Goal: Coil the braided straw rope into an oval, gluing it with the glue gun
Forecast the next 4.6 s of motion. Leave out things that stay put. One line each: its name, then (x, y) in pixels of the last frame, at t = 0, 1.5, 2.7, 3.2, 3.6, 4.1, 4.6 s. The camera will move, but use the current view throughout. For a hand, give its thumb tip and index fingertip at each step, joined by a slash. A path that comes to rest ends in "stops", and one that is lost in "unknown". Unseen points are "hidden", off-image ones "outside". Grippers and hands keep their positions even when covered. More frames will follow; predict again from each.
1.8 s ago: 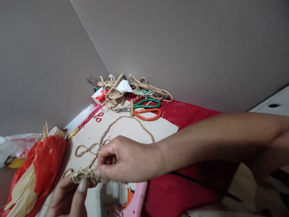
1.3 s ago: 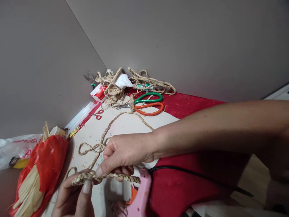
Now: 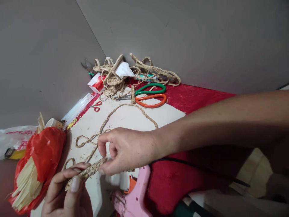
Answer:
braided straw rope oval coil: (88, 172) (85, 174) (85, 166) (91, 164) (95, 162) (99, 162) (100, 161)
left hand: (77, 171)/(75, 175) (93, 173)/(85, 167) (89, 169)/(90, 158) (98, 164)/(87, 148) (96, 165)/(93, 158) (101, 165)/(98, 160) (99, 161)/(98, 160)
right hand: (102, 175)/(105, 160) (106, 176)/(103, 170) (96, 156)/(98, 155) (99, 164)/(99, 158) (103, 162)/(103, 159) (107, 160)/(114, 165) (106, 169)/(104, 161)

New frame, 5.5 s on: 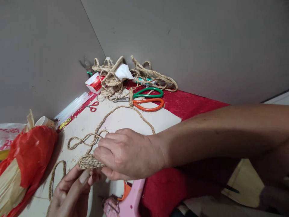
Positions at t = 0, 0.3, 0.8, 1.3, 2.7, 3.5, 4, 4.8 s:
braided straw rope oval coil: (94, 162) (92, 163) (93, 172) (93, 168) (97, 177) (98, 179) (96, 170) (94, 170)
left hand: (90, 175)/(87, 167) (91, 170)/(86, 156) (94, 173)/(84, 164) (92, 177)/(65, 152) (99, 184)/(82, 164) (99, 187)/(86, 168) (94, 176)/(77, 159) (94, 169)/(80, 156)
right hand: (102, 166)/(102, 157) (103, 165)/(100, 156) (102, 175)/(98, 163) (102, 168)/(99, 160) (105, 177)/(99, 169) (107, 177)/(101, 172) (104, 177)/(94, 165) (103, 173)/(96, 170)

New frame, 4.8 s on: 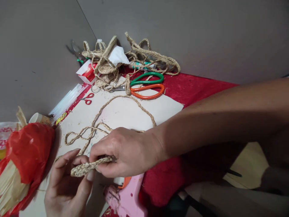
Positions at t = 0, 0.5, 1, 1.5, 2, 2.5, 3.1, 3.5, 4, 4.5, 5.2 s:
braided straw rope oval coil: (90, 166) (90, 173) (76, 172) (78, 169) (75, 173) (73, 171) (82, 171) (48, 172) (58, 166) (68, 163) (77, 161)
pink hot glue gun: (129, 195) (129, 195) (129, 195) (129, 195) (129, 195) (129, 195) (129, 195) (122, 202) (119, 181) (105, 152) (104, 145)
left hand: (90, 165)/(75, 153) (84, 180)/(73, 170) (86, 172)/(82, 163) (86, 169)/(85, 169) (83, 170)/(80, 159) (72, 169)/(69, 159) (88, 170)/(80, 157) (53, 166)/(52, 158) (61, 162)/(58, 157) (73, 159)/(69, 154) (82, 158)/(78, 153)
right hand: (100, 168)/(92, 166) (88, 165)/(97, 170) (87, 172)/(92, 172) (92, 171)/(93, 175) (96, 171)/(89, 170) (98, 162)/(88, 164) (98, 167)/(82, 163) (145, 199)/(125, 191) (134, 171)/(129, 174) (108, 165)/(113, 155) (101, 164)/(113, 148)

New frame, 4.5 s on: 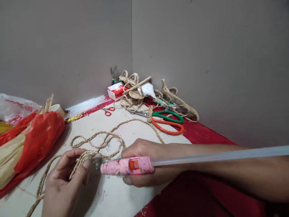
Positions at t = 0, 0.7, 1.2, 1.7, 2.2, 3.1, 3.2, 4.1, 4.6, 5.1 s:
braided straw rope oval coil: (81, 162) (88, 164) (89, 165) (89, 165) (89, 164) (89, 165) (89, 165) (91, 167) (89, 167) (88, 164)
pink hot glue gun: (128, 166) (129, 158) (129, 159) (130, 160) (131, 160) (129, 157) stops
left hand: (90, 159)/(83, 153) (97, 163)/(90, 156) (98, 165)/(92, 157) (98, 164)/(92, 156) (94, 166)/(88, 156) (95, 161)/(88, 157) (96, 161)/(89, 159) (101, 162)/(92, 160) (98, 163)/(90, 160) (96, 161)/(88, 157)
right hand: (129, 180)/(137, 172) (124, 177)/(137, 165) (123, 177)/(135, 166) (121, 175)/(136, 164) (121, 177)/(136, 165) (121, 175)/(138, 163) (120, 175)/(136, 163) (120, 177)/(137, 166) (120, 176)/(137, 165) (120, 174)/(137, 164)

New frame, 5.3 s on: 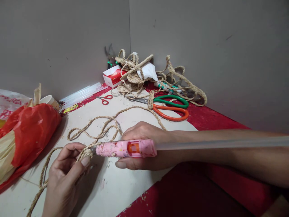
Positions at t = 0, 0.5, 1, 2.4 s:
braided straw rope oval coil: (84, 157) (84, 163) stops
right hand: (116, 167)/(135, 155) (117, 169)/(138, 157) (118, 169)/(139, 157) (116, 160)/(136, 153)

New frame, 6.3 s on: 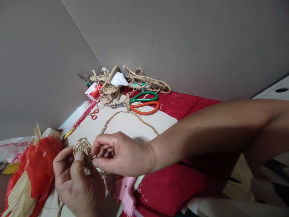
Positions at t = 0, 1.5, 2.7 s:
braided straw rope oval coil: (84, 154) (81, 146) (79, 155)
left hand: (79, 151)/(76, 152) (64, 152)/(67, 139) (81, 161)/(80, 145)
right hand: (95, 165)/(97, 160) (97, 154)/(95, 143) (97, 160)/(90, 147)

